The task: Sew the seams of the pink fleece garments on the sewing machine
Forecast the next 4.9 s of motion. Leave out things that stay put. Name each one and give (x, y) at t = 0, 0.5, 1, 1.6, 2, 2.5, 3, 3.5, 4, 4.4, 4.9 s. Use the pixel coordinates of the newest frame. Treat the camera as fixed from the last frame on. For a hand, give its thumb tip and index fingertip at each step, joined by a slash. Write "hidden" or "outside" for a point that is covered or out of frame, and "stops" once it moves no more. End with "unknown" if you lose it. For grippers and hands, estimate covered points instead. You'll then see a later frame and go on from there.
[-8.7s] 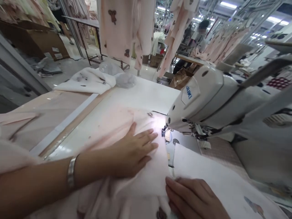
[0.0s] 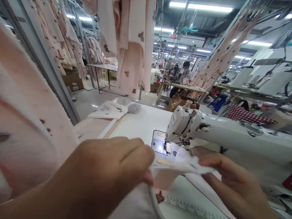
pink fleece garment with bear print: (137, 198) (131, 164) (129, 173) (123, 181) (121, 187) (134, 183) (139, 207) (155, 208) (123, 180) (125, 173) (124, 172)
left hand: (161, 176)/(154, 170) (151, 102)/(147, 106) (151, 156)/(151, 158) (151, 159)/(153, 167) (153, 165)/(155, 171) (156, 176)/(160, 157) (151, 165)/(162, 167) (133, 176)/(159, 180) (146, 102)/(152, 101) (147, 158)/(151, 157) (152, 152)/(151, 154)

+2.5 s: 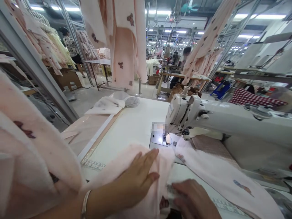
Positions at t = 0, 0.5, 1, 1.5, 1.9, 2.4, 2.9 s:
pink fleece garment with bear print: (132, 176) (136, 200) (142, 209) (113, 176) (125, 167) (123, 166) (129, 167)
left hand: (155, 168)/(158, 149) (146, 159)/(157, 160) (111, 176)/(139, 181) (132, 90)/(140, 89) (146, 151)/(150, 149) (150, 145)/(149, 147) (156, 148)/(156, 149)
right hand: (173, 197)/(171, 185) (170, 176)/(169, 169) (198, 171)/(197, 154) (162, 197)/(173, 156) (164, 183)/(158, 178) (156, 168)/(155, 167) (155, 184)/(147, 184)

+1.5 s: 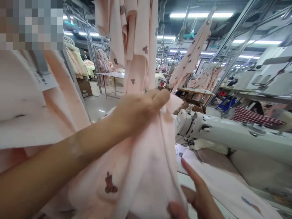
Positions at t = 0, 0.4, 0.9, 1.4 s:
left hand: (153, 108)/(157, 107) (155, 159)/(158, 158) (159, 152)/(158, 155) (163, 157)/(163, 158)
right hand: (172, 194)/(181, 161) (172, 191)/(165, 185) (164, 175)/(163, 174) (164, 189)/(157, 189)

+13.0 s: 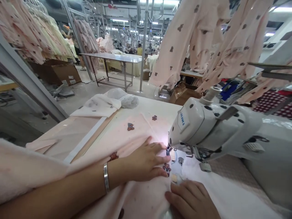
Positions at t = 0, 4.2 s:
pink fleece garment with bear print: (130, 161) (121, 162)
left hand: (168, 177)/(171, 160) (90, 192)/(109, 152)

